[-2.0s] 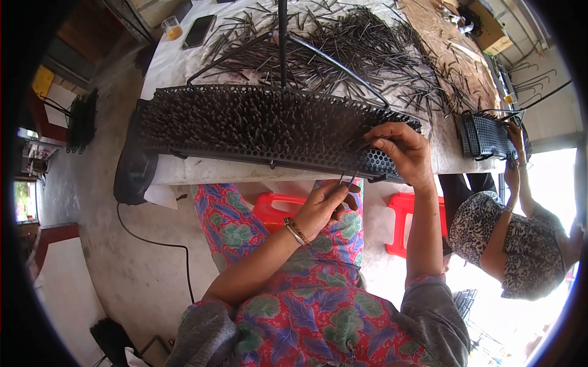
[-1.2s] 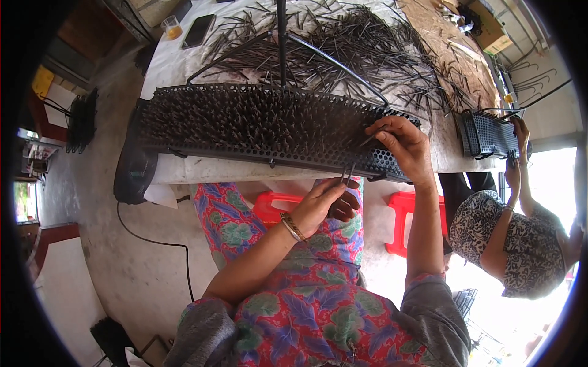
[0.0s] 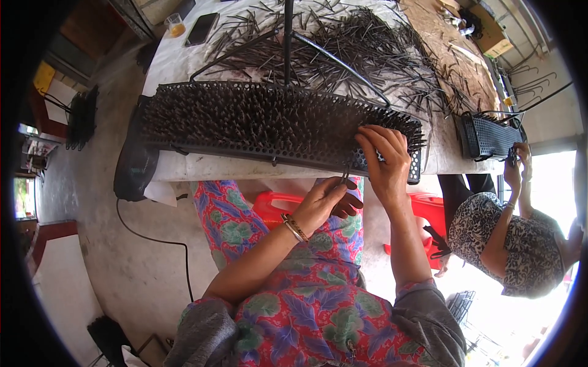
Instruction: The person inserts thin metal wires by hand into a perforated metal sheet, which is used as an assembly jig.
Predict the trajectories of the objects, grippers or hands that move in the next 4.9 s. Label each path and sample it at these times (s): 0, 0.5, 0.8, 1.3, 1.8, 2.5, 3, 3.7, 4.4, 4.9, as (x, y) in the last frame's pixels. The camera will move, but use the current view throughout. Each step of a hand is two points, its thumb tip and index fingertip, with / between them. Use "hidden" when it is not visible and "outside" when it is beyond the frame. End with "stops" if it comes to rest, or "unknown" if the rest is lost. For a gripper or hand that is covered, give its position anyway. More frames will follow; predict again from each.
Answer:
small bunch of dark metal wires: (345, 180) (343, 180) (342, 180) (343, 181) (341, 190) (341, 193) (342, 191) hidden hidden hidden
left hand: (344, 184)/(355, 185) (342, 185)/(354, 186) (343, 185)/(352, 188) (342, 185)/(352, 189) (343, 185)/(354, 187) (342, 186)/(353, 186) (336, 181)/(353, 183) (337, 188)/(354, 187) (336, 190)/(350, 185) (325, 189)/(338, 185)
right hand: (363, 141)/(365, 132) (364, 144)/(367, 136) (366, 144)/(370, 137) (363, 144)/(368, 138) (361, 146)/(368, 142) (353, 218)/(343, 204) (346, 230)/(333, 215) (361, 137)/(362, 130) (347, 147)/(346, 135) (370, 142)/(370, 130)

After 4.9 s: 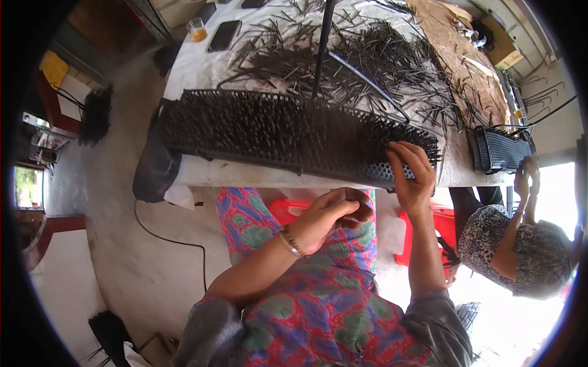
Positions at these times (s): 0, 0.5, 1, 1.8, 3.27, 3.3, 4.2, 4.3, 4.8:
bundle of thin dark metal wires: hidden hidden hidden (358, 63) (364, 39) (362, 33) (369, 40) (367, 35) (356, 33)
left hand: (351, 199)/(362, 195) (284, 42)/(284, 34) (346, 76)/(352, 46) (346, 75)/(346, 55) (357, 55)/(358, 51) (361, 51)/(361, 47) (377, 63)/(376, 57) (376, 60)/(374, 54) (366, 32)/(366, 39)
right hand: (393, 156)/(393, 145) (401, 110)/(405, 85) (374, 78)/(373, 61) (384, 87)/(386, 75) (400, 83)/(400, 79) (399, 81)/(399, 77) (370, 29)/(371, 27) (368, 30)/(372, 24) (384, 36)/(381, 35)

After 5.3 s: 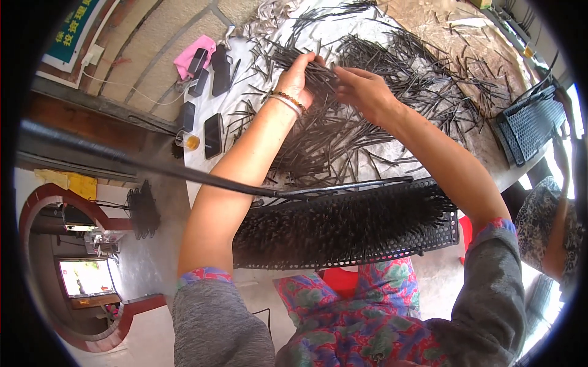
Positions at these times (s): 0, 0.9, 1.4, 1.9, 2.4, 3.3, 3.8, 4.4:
bundle of thin dark metal wires: (308, 70) (270, 280) (380, 298) (391, 284) (385, 283) (391, 282) (393, 280) (391, 276)
left hand: (311, 52)/(320, 59) (283, 277)/(292, 271) (389, 307)/(399, 294) (407, 287)/(410, 283) (399, 282)/(403, 275) (403, 288)/(408, 276) (407, 286)/(411, 277) (405, 280)/(405, 273)
right hand: (338, 70)/(336, 72) (397, 255)/(388, 246) (402, 259)/(396, 255) (449, 227)/(455, 209) (424, 222)/(427, 210) (437, 234)/(436, 226) (444, 216)/(447, 208) (433, 226)/(437, 221)

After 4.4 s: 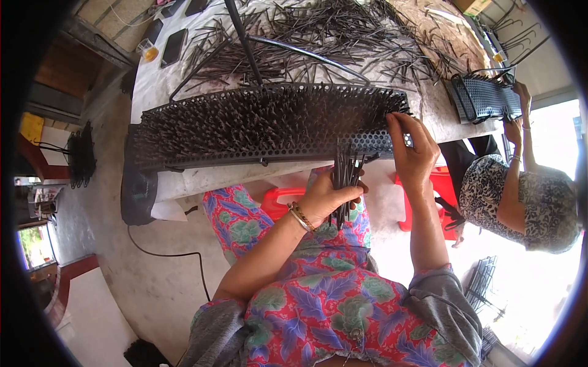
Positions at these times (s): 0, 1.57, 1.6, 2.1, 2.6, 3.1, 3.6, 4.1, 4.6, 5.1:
bundle of thin dark metal wires: (345, 183) (344, 186) (344, 186) (336, 188) (332, 187) (335, 184) (337, 188) (338, 185) (344, 186) (338, 190)
left hand: (362, 187)/(360, 182) (356, 201)/(356, 189) (355, 201)/(355, 188) (350, 196)/(353, 188) (347, 193)/(352, 182) (351, 190)/(354, 182) (353, 190)/(356, 179) (351, 196)/(350, 183) (355, 201)/(356, 193) (353, 194)/(359, 186)
right hand: (392, 119)/(397, 114) (360, 147)/(363, 146) (362, 144)/(364, 143) (382, 110)/(382, 107) (357, 125)/(357, 117) (361, 159)/(361, 161) (384, 118)/(383, 111) (359, 128)/(360, 119) (381, 125)/(378, 122) (375, 126)/(377, 118)

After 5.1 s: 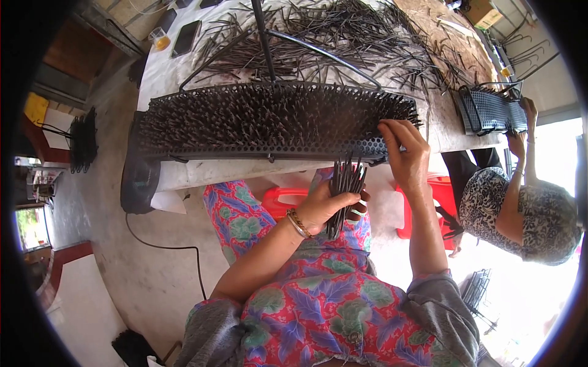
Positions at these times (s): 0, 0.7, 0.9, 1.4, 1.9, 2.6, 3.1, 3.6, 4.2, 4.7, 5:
bundle of thin dark metal wires: (344, 191) (349, 188) (350, 189) (348, 187) (348, 187) (347, 181) (353, 183) (356, 188) (358, 190) (355, 186) (359, 189)
left hand: (358, 196)/(364, 188) (362, 198)/(366, 188) (364, 195)/(368, 187) (362, 190)/(367, 183) (363, 187)/(366, 186) (363, 187)/(367, 179) (369, 185)/(373, 185) (371, 189)/(374, 191) (373, 192)/(376, 194) (370, 188)/(376, 185) (375, 190)/(379, 189)
right hand: (384, 130)/(387, 122) (373, 159)/(372, 154) (404, 136)/(401, 132) (394, 131)/(393, 121) (386, 135)/(384, 121) (379, 156)/(379, 150) (425, 145)/(420, 142) (414, 128)/(417, 120) (399, 135)/(401, 126) (394, 153)/(395, 146) (404, 158)/(399, 156)

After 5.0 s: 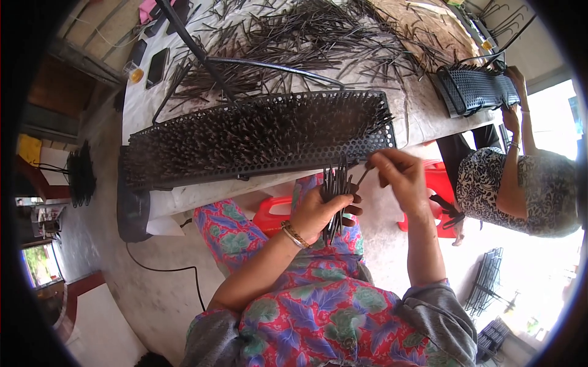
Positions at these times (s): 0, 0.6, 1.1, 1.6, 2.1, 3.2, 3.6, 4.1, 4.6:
bundle of thin dark metal wires: (334, 195) (333, 195) (334, 192) (335, 190) (339, 195) (344, 196) (344, 196) (347, 192) (351, 181)
thin dark metal wire: hidden hidden hidden (385, 153) (382, 127) hidden hidden hidden hidden
thin dark metal wire: hidden hidden hidden hidden hidden hidden hidden (364, 178) (408, 124)
left hand: (350, 195)/(356, 192) (349, 188)/(356, 183) (350, 193)/(356, 183) (351, 189)/(356, 189) (354, 195)/(359, 196) (357, 197)/(362, 197) (357, 199)/(362, 196) (361, 196)/(366, 188) (367, 190)/(369, 184)
right hand: (376, 157)/(372, 156) (388, 130)/(393, 120) (363, 161)/(367, 153) (399, 144)/(398, 139) (399, 123)/(398, 117) (386, 132)/(387, 122) (382, 134)/(386, 126) (371, 161)/(371, 156) (426, 118)/(425, 112)

